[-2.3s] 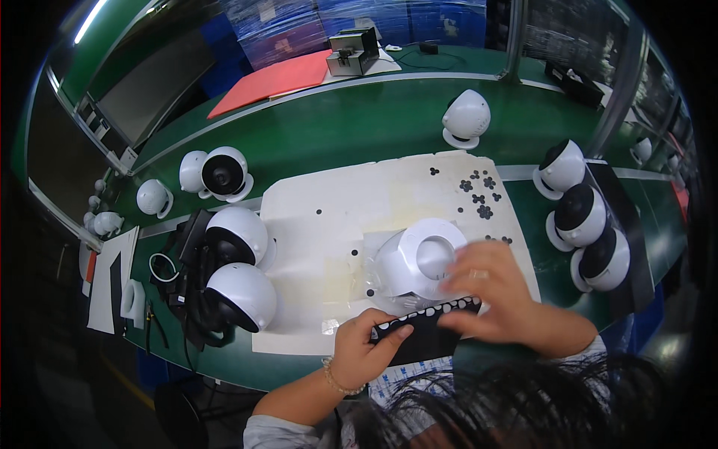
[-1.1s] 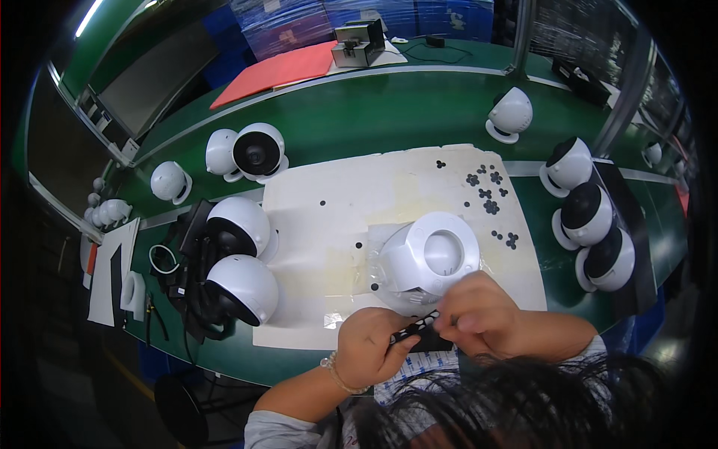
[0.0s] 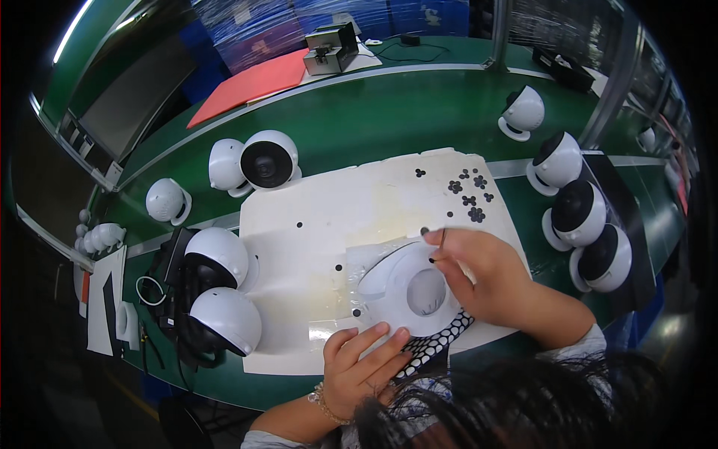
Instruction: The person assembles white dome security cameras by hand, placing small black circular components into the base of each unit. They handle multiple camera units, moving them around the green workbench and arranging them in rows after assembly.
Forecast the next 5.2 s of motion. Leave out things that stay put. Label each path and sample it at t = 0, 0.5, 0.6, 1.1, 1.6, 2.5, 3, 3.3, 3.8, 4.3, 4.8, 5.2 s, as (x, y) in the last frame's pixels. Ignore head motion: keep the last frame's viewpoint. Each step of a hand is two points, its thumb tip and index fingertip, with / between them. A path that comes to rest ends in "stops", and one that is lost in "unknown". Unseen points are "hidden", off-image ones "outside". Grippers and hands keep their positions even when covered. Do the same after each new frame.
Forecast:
white dome camera: (408, 290) (385, 304) (383, 304) (396, 306) (402, 298) (415, 291) (419, 290) (419, 287) (416, 282) (648, 106) (542, 90) (565, 105)
black adhesive pad sheet: (433, 346) (430, 350) (429, 350) (430, 350) (428, 354) (414, 363) (431, 346) (430, 345) (431, 343) (414, 347) stops
white dome camera: (227, 165) (227, 165) (227, 165) (227, 165) (227, 165) (227, 165) (227, 165) (227, 165) (227, 165) (227, 165) (421, 114) (434, 113)
white dome camera: (269, 159) (269, 159) (269, 159) (269, 159) (269, 159) (269, 159) (269, 159) (269, 159) (269, 159) (269, 159) (269, 159) (498, 114)
left hand: (397, 373)/(403, 353) (410, 368)/(407, 352) (408, 370)/(408, 352) (406, 370)/(407, 353) (406, 362)/(398, 353) (403, 358)/(398, 350) (407, 357)/(394, 353) (408, 357)/(394, 354) (409, 357)/(397, 353) (400, 258)/(383, 199) (433, 135)/(392, 89) (447, 135)/(413, 92)
right hand: (447, 271)/(434, 226) (415, 284)/(398, 234) (414, 283)/(399, 231) (438, 315)/(436, 300) (435, 323)/(435, 320) (419, 365)/(419, 363) (461, 296)/(461, 293) (459, 298)/(460, 294) (462, 301)/(464, 278) (508, 169)/(503, 156) (510, 127)/(508, 122) (504, 130)/(501, 124)

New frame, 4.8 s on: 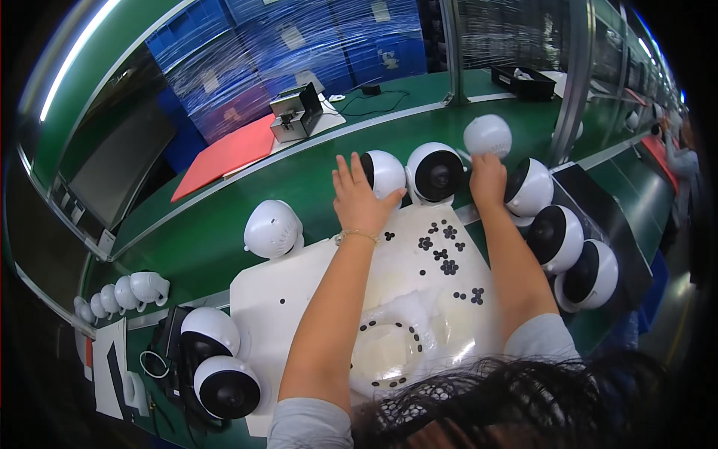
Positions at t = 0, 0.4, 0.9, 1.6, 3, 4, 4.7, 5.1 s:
white dome camera: (487, 139) (511, 152) (511, 152) (511, 152) (511, 152) hidden hidden hidden
white dome camera: (381, 176) (396, 171) (332, 182) (253, 315) (210, 296) stops
white dome camera: (434, 173) (445, 169) (446, 172) (378, 282) (261, 370) outside (182, 445) (187, 442)
white dome camera: (273, 229) (273, 229) (273, 229) (273, 229) (273, 229) (253, 280) (254, 307) (254, 307)
white dome camera: (149, 287) (149, 287) (149, 287) (149, 287) (149, 287) (149, 287) (149, 287) (234, 241)
left hand: (399, 192)/(352, 154) (414, 188)/(374, 152) (360, 222)/(282, 158) (274, 336)/(232, 305) (279, 407)/(249, 384) outside outside/(156, 447) (152, 275)/(138, 252)
right hand: (477, 163)/(475, 158) (471, 168)/(468, 162) (457, 167)/(464, 157) (402, 240)/(379, 245) (312, 239)/(301, 199) (291, 302)/(273, 212) (256, 267)/(252, 230) (251, 256)/(242, 212)

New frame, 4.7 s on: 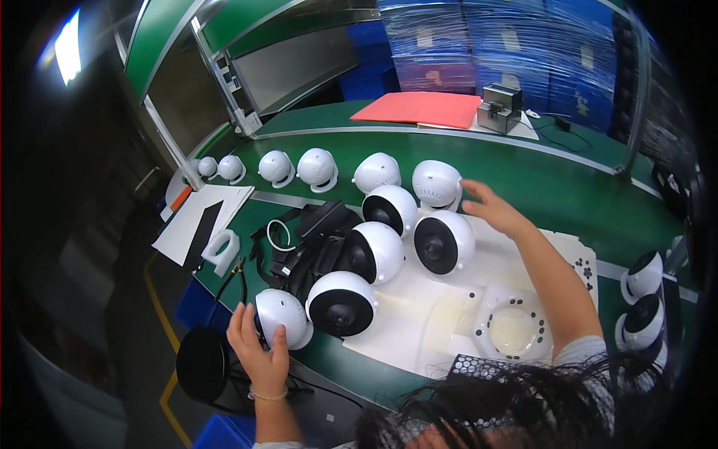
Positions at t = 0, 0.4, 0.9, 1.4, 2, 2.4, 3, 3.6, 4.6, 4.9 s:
white dome camera: (436, 183) (460, 178) (493, 184) (542, 155) (440, 326) (419, 301) (421, 294) (427, 285) stops
white dome camera: (377, 173) (377, 173) (423, 179) (450, 78) (377, 379) (380, 362) (393, 346) (396, 337) stops
white dome camera: (317, 168) (317, 168) (317, 168) (317, 168) (317, 168) (317, 168) (317, 168) (317, 168) (469, 174) (539, 168)
white dome camera: (276, 167) (276, 167) (276, 167) (276, 167) (276, 167) (276, 167) (276, 167) (276, 167) (374, 171) (299, 141)
left hand: (280, 328)/(248, 307) (377, 163)/(372, 137) (424, 189)/(407, 154) (436, 105)/(416, 45) (380, 409)/(368, 351) (402, 383)/(379, 327) (417, 360)/(393, 325) (378, 307)/(334, 261) (376, 186)/(371, 145) (304, 156)/(289, 115)
right hand: (462, 211)/(462, 182) (448, 201)/(454, 163) (460, 203)/(484, 168) (523, 178)/(546, 139) (462, 339)/(413, 291) (447, 318)/(413, 287) (440, 325)/(424, 290) (470, 266)/(464, 222) (451, 182)/(478, 151) (530, 197)/(540, 143)

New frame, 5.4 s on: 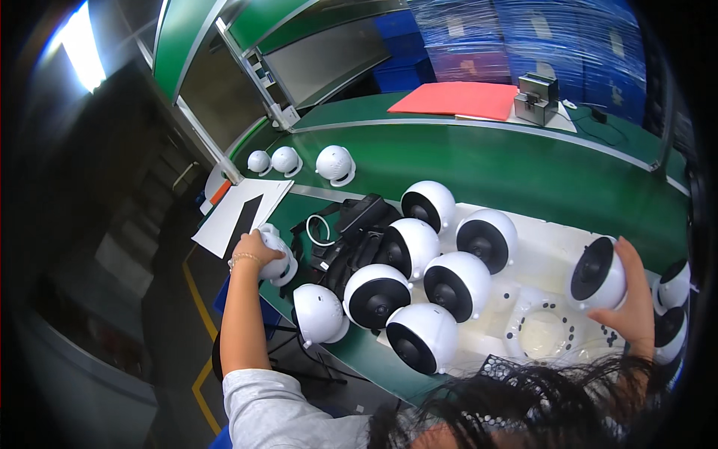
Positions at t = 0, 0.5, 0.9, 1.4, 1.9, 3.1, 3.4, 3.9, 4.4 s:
black adhesive pad sheet: (510, 372) (510, 372) (510, 372) (510, 372) (510, 372) (512, 388) (508, 384) stops
white dome camera: (597, 275) (603, 278) (603, 277) (603, 291) (626, 268) (649, 272) (653, 279) stops
white dome camera: (273, 255) (283, 277) (285, 276) (283, 280) (279, 285) stops
white dome camera: (334, 164) (334, 164) (334, 164) (334, 164) (334, 164) (334, 164) (334, 164) (425, 169) (478, 99)
left hand: (284, 258)/(257, 234) (301, 286)/(268, 261) (304, 283)/(271, 262) (288, 277)/(261, 260) (298, 298)/(277, 270) (493, 399)/(508, 362) (470, 415)/(500, 378) (434, 154)/(416, 127) (477, 126)/(458, 70)
right hand: (598, 319)/(621, 246) (606, 315)/(632, 243) (605, 313)/(630, 242) (596, 337)/(611, 263) (620, 263)/(637, 235) (638, 272)/(660, 252) (636, 273)/(657, 245) (555, 318)/(555, 305) (557, 319)/(567, 290)

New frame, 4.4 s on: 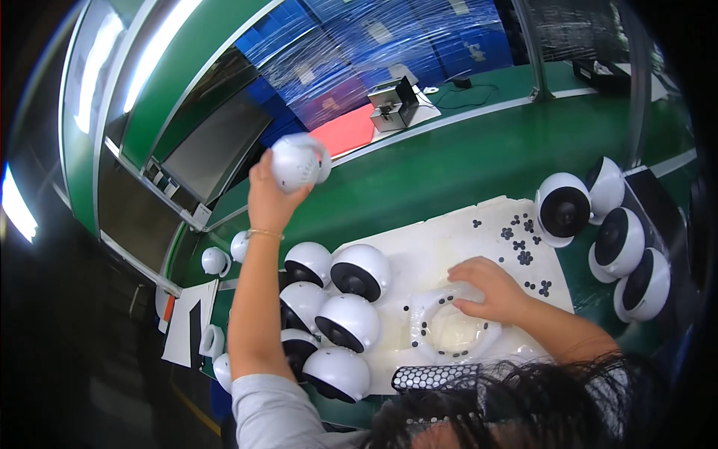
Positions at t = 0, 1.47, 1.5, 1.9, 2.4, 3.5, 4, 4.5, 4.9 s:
black adhesive pad sheet: (438, 382) (437, 383) (438, 379) (440, 381) (443, 381) (454, 385) (457, 384) stops
white dome camera: (298, 162) (445, 331) (445, 331) (445, 331) (445, 331) (441, 325) (428, 325) (423, 327) (430, 327)
left hand: (306, 187)/(268, 151) (427, 384)/(419, 367) (430, 382)/(422, 364) (426, 378)/(421, 372) (427, 384)/(422, 376) (432, 393)/(441, 374) (438, 391)/(443, 373) (438, 402)/(446, 377) (447, 389)/(445, 374)
right hand: (458, 308)/(453, 279) (465, 381)/(457, 349) (462, 378)/(456, 346) (481, 373)/(474, 368) (472, 372)/(463, 367) (482, 307)/(486, 244) (474, 310)/(475, 266) (453, 325)/(438, 285) (468, 352)/(464, 347)

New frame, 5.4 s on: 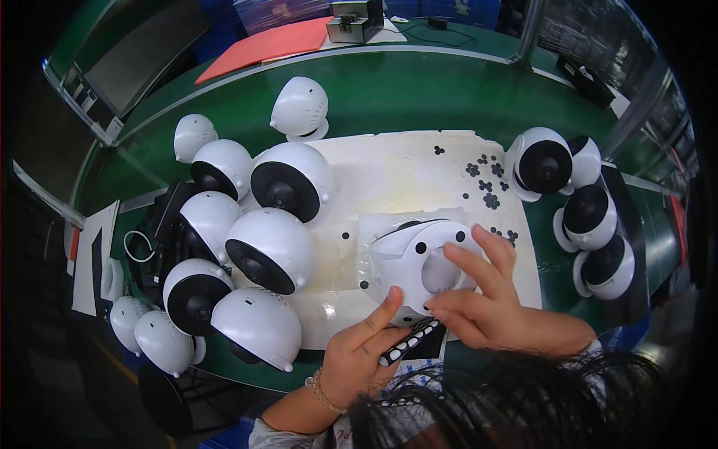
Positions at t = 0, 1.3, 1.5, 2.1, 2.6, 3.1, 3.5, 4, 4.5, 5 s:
black adhesive pad sheet: (415, 342) (426, 334) (425, 334) (427, 336) (430, 333) (422, 338) (414, 337) (412, 333) (409, 342) (403, 340)
white dome camera: (425, 267) (437, 263) (438, 261) (512, 94) stops
white dome camera: (300, 108) (300, 108) (300, 108) (300, 108) (418, 88) (439, 235) (431, 256) stops
left hand: (403, 346)/(402, 333) (404, 345)/(398, 334) (403, 344)/(398, 332) (406, 353)/(405, 334) (416, 358)/(419, 321) (399, 350)/(395, 327) (386, 341)/(378, 326) (385, 334)/(373, 330) (387, 338)/(375, 335) (389, 339)/(375, 335)
right hand: (439, 316)/(437, 303) (476, 300)/(480, 279) (468, 287)/(457, 272) (472, 138)/(473, 129) (400, 138)/(406, 118) (465, 196)/(456, 182) (455, 332)/(473, 288) (473, 328)/(475, 324) (449, 325)/(452, 313) (449, 327)/(453, 315)

